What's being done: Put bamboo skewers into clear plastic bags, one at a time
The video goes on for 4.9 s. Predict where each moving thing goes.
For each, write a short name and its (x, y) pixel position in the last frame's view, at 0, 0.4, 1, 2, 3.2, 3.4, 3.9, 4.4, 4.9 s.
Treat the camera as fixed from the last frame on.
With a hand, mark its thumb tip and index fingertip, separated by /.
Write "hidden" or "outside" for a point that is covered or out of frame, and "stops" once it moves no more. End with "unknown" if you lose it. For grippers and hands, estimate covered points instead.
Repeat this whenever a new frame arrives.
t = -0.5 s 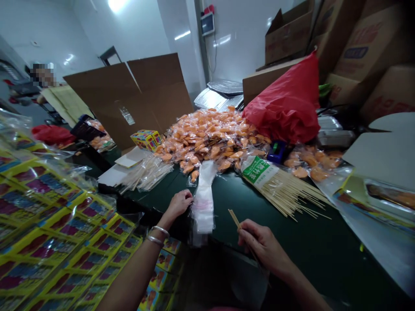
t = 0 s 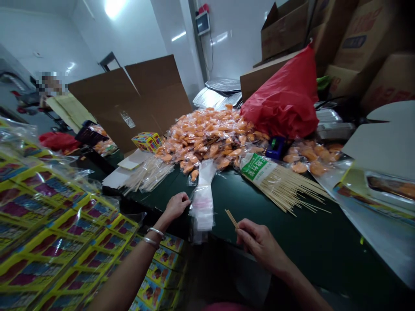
small bunch of bamboo skewers: (241, 233) (244, 240) (225, 233) (225, 232) (216, 221) (218, 223) (220, 224) (225, 231) (217, 228)
narrow clear plastic bag: (193, 204) (189, 200) (185, 199) (191, 206) (195, 205) (196, 206) (195, 207) (195, 209) (196, 204)
left hand: (189, 202)/(188, 204) (188, 206)/(186, 200) (180, 200)/(184, 196) (185, 205)/(184, 207) (194, 214)/(194, 210) (194, 213)/(194, 208) (195, 214)/(192, 206) (193, 218)/(193, 212) (201, 217)/(196, 209)
right hand: (237, 230)/(239, 240) (234, 230)/(234, 232) (217, 225)/(217, 229) (214, 221)/(215, 225) (202, 216)/(201, 222) (205, 215)/(203, 220) (206, 216)/(203, 218) (202, 221)/(202, 224) (205, 210)/(201, 203)

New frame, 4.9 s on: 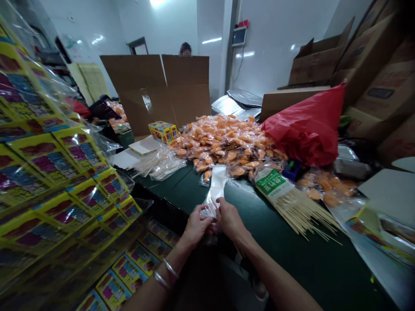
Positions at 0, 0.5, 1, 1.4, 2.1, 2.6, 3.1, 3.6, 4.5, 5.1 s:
small bunch of bamboo skewers: (228, 232) (235, 218) (249, 233) (238, 234) (236, 249) (230, 251) (229, 249) (226, 239) (235, 258) (243, 216)
narrow clear plastic bag: (211, 203) (212, 207) (212, 210) (210, 213) (212, 213) (210, 212) (209, 209) (209, 202) (215, 206) (245, 203)
left hand: (217, 217)/(209, 208) (208, 220)/(206, 221) (205, 218)/(201, 223) (196, 231)/(194, 225) (202, 230)/(200, 232) (206, 231)/(206, 226) (209, 230)/(204, 222) (206, 233)/(200, 227) (223, 218)/(219, 225) (255, 230)/(251, 228)
right hand: (218, 211)/(214, 204) (223, 197)/(220, 194) (236, 210)/(233, 206) (223, 220)/(219, 217) (220, 234)/(217, 235) (215, 240)/(208, 239) (218, 230)/(210, 228) (215, 218)/(209, 214) (232, 272)/(231, 246) (237, 221)/(240, 201)

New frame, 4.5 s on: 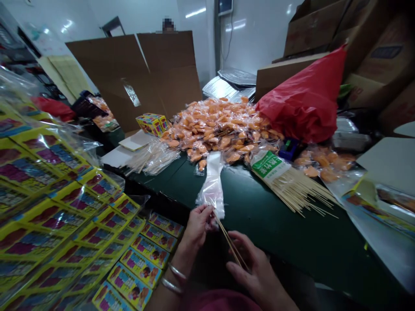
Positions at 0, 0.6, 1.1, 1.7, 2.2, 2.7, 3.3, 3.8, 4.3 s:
small bunch of bamboo skewers: (230, 242) (236, 201) (223, 178) (208, 135) (248, 202) (275, 234) (279, 237) (283, 233) (272, 230)
narrow clear plastic bag: (207, 194) (237, 188) (223, 173) (210, 132) (247, 202) (274, 231) (279, 237) (283, 233) (272, 230)
left hand: (217, 206)/(213, 212) (248, 214)/(245, 212) (226, 183)/(226, 181) (206, 153)/(204, 149) (245, 201)/(247, 203) (260, 191)/(253, 190) (275, 201)/(282, 202) (258, 186)/(262, 193) (215, 226)/(217, 223)
right hand: (227, 256)/(226, 231) (230, 207)/(232, 187) (243, 198)/(238, 195) (223, 201)/(222, 191) (258, 205)/(254, 195) (255, 212)/(253, 207) (277, 196)/(267, 196) (273, 208)/(265, 214) (272, 205)/(262, 205)

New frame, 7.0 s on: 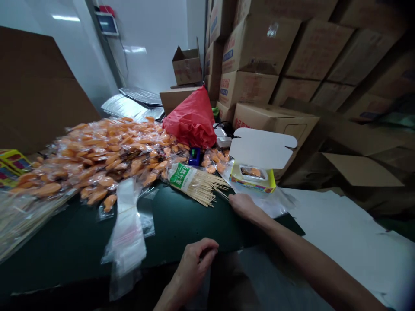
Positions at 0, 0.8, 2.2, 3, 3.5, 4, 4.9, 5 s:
small bunch of bamboo skewers: (226, 195) (198, 214) (171, 246) (197, 265) (186, 279) (192, 309) (134, 220) (150, 221)
narrow clear plastic bag: (147, 214) (147, 214) (166, 232) (163, 236) (158, 240) (169, 250) (136, 218) (151, 218)
left hand: (216, 251)/(221, 253) (195, 226)/(203, 228) (169, 281)/(171, 277) (173, 273)/(171, 264) (173, 276)/(165, 265) (182, 301)/(185, 297) (136, 218)/(142, 216) (142, 222)/(143, 221)
right hand: (235, 204)/(236, 208) (195, 220)/(192, 215) (171, 248)/(174, 254) (208, 265)/(210, 271) (182, 280)/(177, 274) (178, 292)/(184, 272) (149, 221)/(142, 221) (169, 214)/(164, 217)

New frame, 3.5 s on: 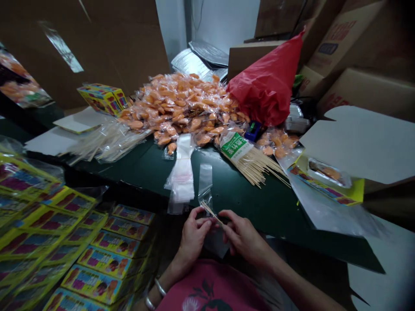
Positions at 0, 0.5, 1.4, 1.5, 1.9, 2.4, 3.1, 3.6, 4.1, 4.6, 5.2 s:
small bunch of bamboo skewers: (224, 227) (225, 249) (198, 163) (206, 171) (207, 182) (210, 195) (207, 185) (204, 187) (193, 161) (224, 203) (214, 190)
narrow clear plastic bag: (206, 188) (214, 200) (198, 163) (206, 169) (208, 177) (207, 189) (206, 182) (203, 185) (192, 161) (220, 199) (213, 188)
single bamboo skewer: hidden hidden (227, 176) (218, 177) (222, 183) (221, 195) (219, 219) hidden hidden hidden hidden
left hand: (214, 219)/(206, 209) (217, 239)/(220, 238) (201, 162)/(204, 162) (201, 168)/(201, 168) (198, 189)/(193, 189) (206, 215)/(200, 210) (203, 211)/(199, 204) (218, 218)/(214, 212) (189, 165)/(195, 168) (203, 139)/(206, 144) (215, 170)/(215, 178)
right hand: (221, 226)/(216, 220) (220, 232)/(221, 222) (210, 169)/(202, 167) (222, 172)/(217, 173) (232, 182)/(237, 184) unknown

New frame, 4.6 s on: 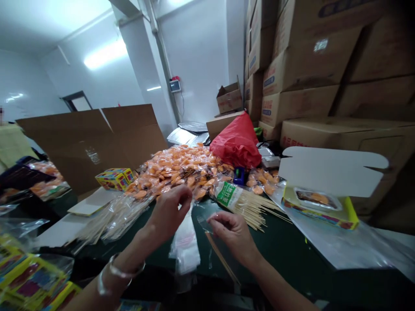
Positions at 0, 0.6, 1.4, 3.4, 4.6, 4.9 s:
small bunch of bamboo skewers: (221, 257) (212, 246) (240, 262) hidden hidden hidden
narrow clear plastic bag: (220, 254) (212, 244) (239, 260) hidden hidden hidden
small bunch of bamboo skewers: hidden hidden hidden (258, 211) (239, 246) (236, 235)
left hand: (194, 204)/(197, 207) (210, 226)/(212, 233) (188, 304)/(185, 309) (153, 224)/(154, 221) (235, 232)/(234, 235) (234, 236)/(235, 229)
right hand: (209, 222)/(205, 227) (214, 227)/(214, 240) (234, 230)/(231, 235) (253, 209)/(256, 212) (239, 250)/(237, 257) (236, 244)/(233, 247)

